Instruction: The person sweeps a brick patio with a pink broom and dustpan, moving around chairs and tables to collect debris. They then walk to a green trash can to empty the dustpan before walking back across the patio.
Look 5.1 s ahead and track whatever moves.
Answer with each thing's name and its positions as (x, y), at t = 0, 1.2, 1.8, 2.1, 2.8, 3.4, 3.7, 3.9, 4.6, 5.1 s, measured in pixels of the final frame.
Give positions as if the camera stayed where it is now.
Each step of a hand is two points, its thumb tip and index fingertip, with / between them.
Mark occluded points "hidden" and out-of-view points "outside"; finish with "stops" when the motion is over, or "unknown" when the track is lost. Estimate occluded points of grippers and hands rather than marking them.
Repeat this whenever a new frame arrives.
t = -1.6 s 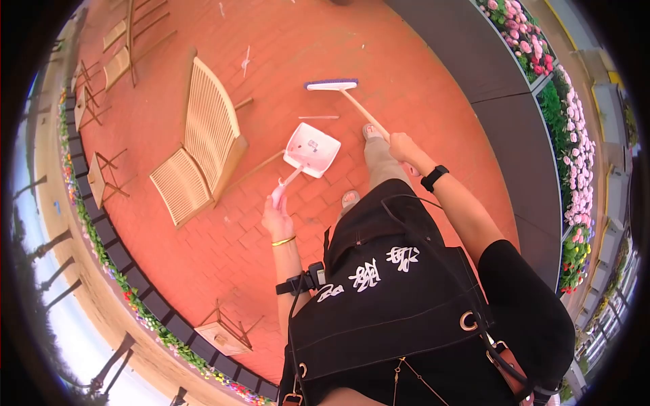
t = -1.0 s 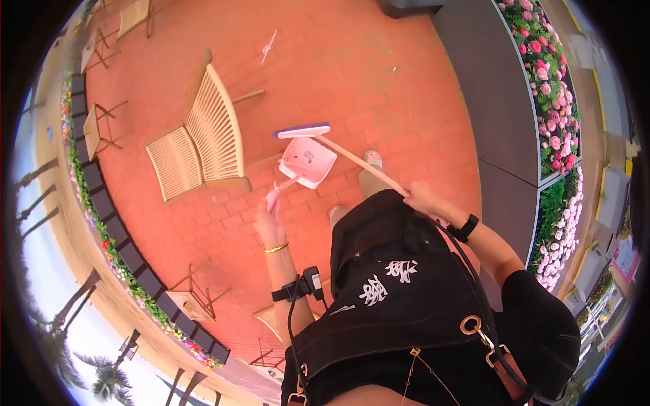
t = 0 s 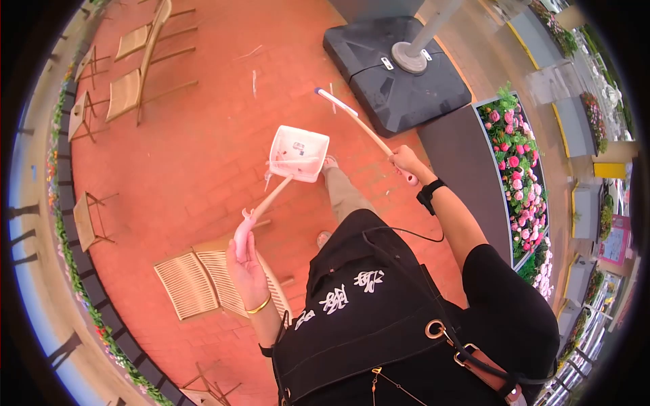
pink broom with purple bristles: (366, 128) (271, 69) (243, 53) (227, 37) (235, 31) (212, 59) (204, 72) (220, 61) (183, 167) (205, 162)
pink long-handled dustpan: (296, 162) (188, 116) (167, 96) (169, 97) (174, 88) (167, 105) (175, 126) (186, 146) (249, 175) (256, 188)
left hand: (232, 242)/(242, 233) (152, 176)/(161, 162) (145, 140)/(156, 137) (147, 137)/(155, 132) (150, 135)/(159, 132) (155, 146)/(165, 145) (176, 169)/(183, 166) (210, 190)/(213, 187) (323, 189)/(312, 188) (320, 177)/(312, 177)
right hand: (391, 159)/(392, 163) (316, 75)/(317, 78) (273, 42)/(275, 46) (265, 14)/(266, 19) (274, 6)/(273, 8) (251, 25)/(248, 29) (237, 46)/(232, 45) (245, 23)/(247, 27) (201, 128)/(201, 129) (195, 113)/(195, 116)

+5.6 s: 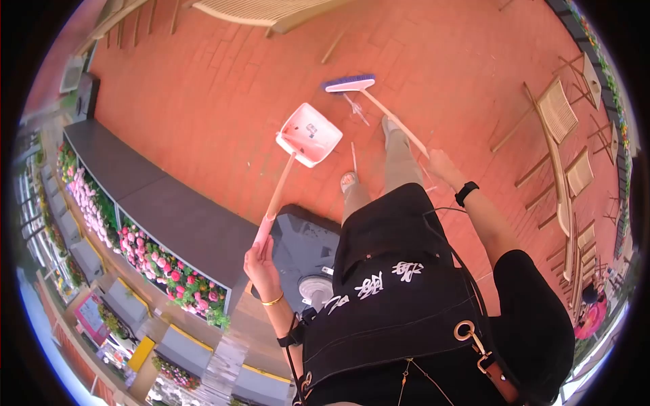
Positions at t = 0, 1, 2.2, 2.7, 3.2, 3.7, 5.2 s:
pink broom with purple bristles: (384, 110) (397, 198) (447, 229) (432, 233) (394, 231) (406, 225) (449, 244)
pink long-handled dustpan: (305, 141) (320, 233) (347, 208) (355, 216) (357, 233) (329, 229) (380, 225)
left hand: (254, 245)/(261, 239) (287, 294)/(290, 291) (288, 232)/(287, 231) (296, 250)/(295, 248) (294, 265)/(295, 265) (287, 265)/(286, 265) (325, 254)/(325, 255)
right hand: (431, 160)/(431, 158) (440, 231)/(438, 226) (445, 278)/(444, 277) (442, 282)/(442, 281) (417, 278)/(414, 274) (416, 271)/(415, 270) (438, 283)/(436, 284)

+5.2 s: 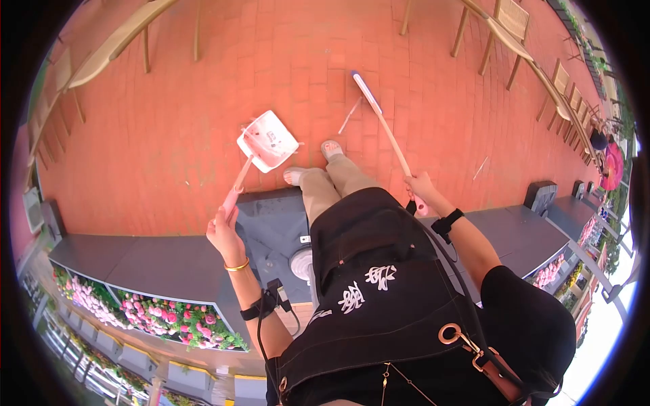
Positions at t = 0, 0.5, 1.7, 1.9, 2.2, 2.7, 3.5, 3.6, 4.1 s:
pink broom with purple bristles: (387, 130) (359, 125) (347, 138) (349, 126) (359, 89) (329, 91) (214, 174) (193, 173) (131, 204)
pink long-handled dustpan: (264, 146) (299, 120) (308, 114) (299, 118) (283, 123) (257, 143) (198, 205) (195, 207) (158, 230)
left hand: (219, 208)/(224, 211) (243, 159)/(246, 163) (275, 135)/(258, 140) (275, 158)/(257, 167) (259, 241)/(255, 250) (295, 242)/(292, 250) (223, 251)/(222, 260) (223, 255)/(224, 265) (188, 254)/(199, 259)
right hand: (405, 180)/(405, 183) (411, 188)/(405, 187) (401, 195)/(396, 195) (407, 193)/(401, 191) (419, 155)/(414, 151) (400, 131)/(394, 128) (272, 170)/(273, 168) (250, 173)/(251, 170) (149, 178)/(152, 176)

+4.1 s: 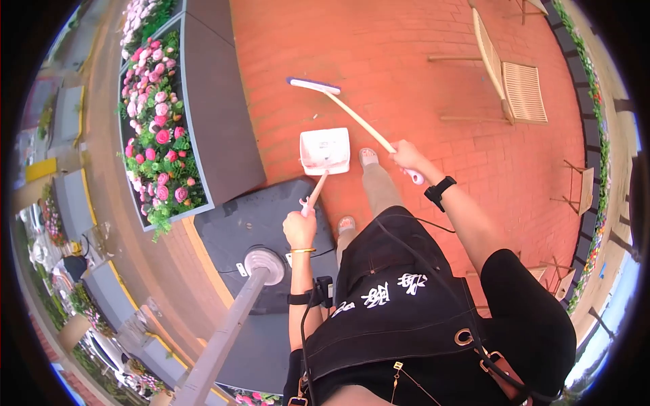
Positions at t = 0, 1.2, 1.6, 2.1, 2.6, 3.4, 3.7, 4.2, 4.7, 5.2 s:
pink broom with purple bristles: (349, 112) (425, 119) (520, 214) (552, 265) (558, 246) (547, 256) (551, 259) (566, 241) (566, 229) (568, 228)
pink long-handled dustpan: (325, 157) (388, 103) (498, 159) (558, 206) (585, 200) (580, 224) (576, 231) (576, 231) (583, 216) (583, 209)
left hand: (311, 209)/(306, 220) (350, 157)/(340, 158) (453, 157)/(445, 148) (550, 190)/(548, 182) (583, 181)/(582, 176) (587, 204)/(588, 202) (584, 213)/(584, 212) (582, 218)/(584, 214) (582, 214)/(582, 213) (582, 210)/(582, 208)
right hand: (393, 157)/(390, 155) (461, 201)/(457, 195) (505, 262)/(503, 262) (539, 286)/(537, 286) (551, 259)/(548, 259) (547, 256)/(545, 255) (555, 257)/(552, 257) (569, 244)/(567, 242) stops

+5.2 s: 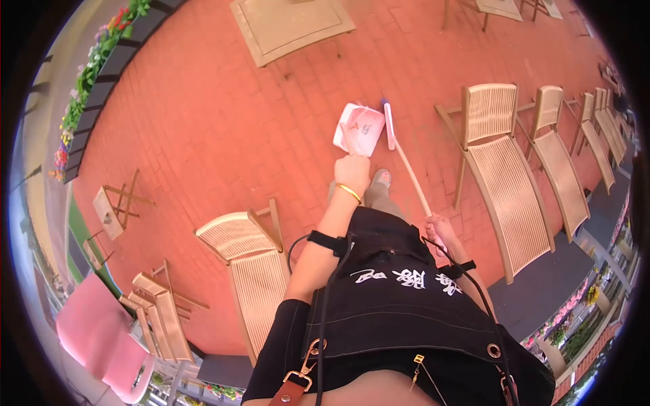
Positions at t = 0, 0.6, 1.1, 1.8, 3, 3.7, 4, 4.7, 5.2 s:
pink broom with purple bristles: (406, 164) (493, 90) (511, 55) (498, 53) (481, 40) (476, 32) (486, 43) (457, 228) (434, 311)
pink long-handled dustpan: (357, 133) (430, 60) (464, 12) outside outside outside (466, 5) (507, 148) (484, 200)
left hand: (362, 167)/(359, 168) (394, 78)/(383, 73) (452, 26)/(447, 22) outside outside outside outside (503, 86)/(504, 69) (508, 143)/(497, 114)
right hand: (429, 220)/(427, 219) (492, 142)/(488, 139) (517, 82)/(514, 85) (514, 88)/(512, 89) (488, 67)/(483, 69) (492, 65)/(486, 66) (497, 84)/(493, 87) (424, 240)/(417, 239) (404, 306)/(401, 305)

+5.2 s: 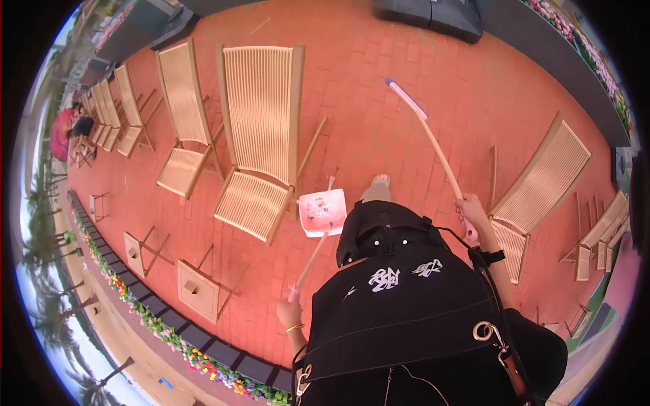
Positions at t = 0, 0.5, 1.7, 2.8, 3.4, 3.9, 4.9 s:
pink broom with purple bristles: (436, 145) (436, 131) (362, 158) (443, 116) (423, 29) outside outside
pink long-handled dustpan: (323, 218) (332, 175) (324, 238) (349, 126) outside outside outside
left hand: (295, 286)/(294, 302) (345, 286)/(340, 295) (355, 289)/(356, 300) (326, 211)/(322, 229) (331, 45)/(338, 57) (275, 3)/(278, 11) (232, 1)/(233, 6)
right hand: (456, 203)/(457, 206) (474, 164)/(477, 168) (404, 171)/(404, 169) (464, 158)/(466, 160) (451, 54)/(452, 55) outside outside

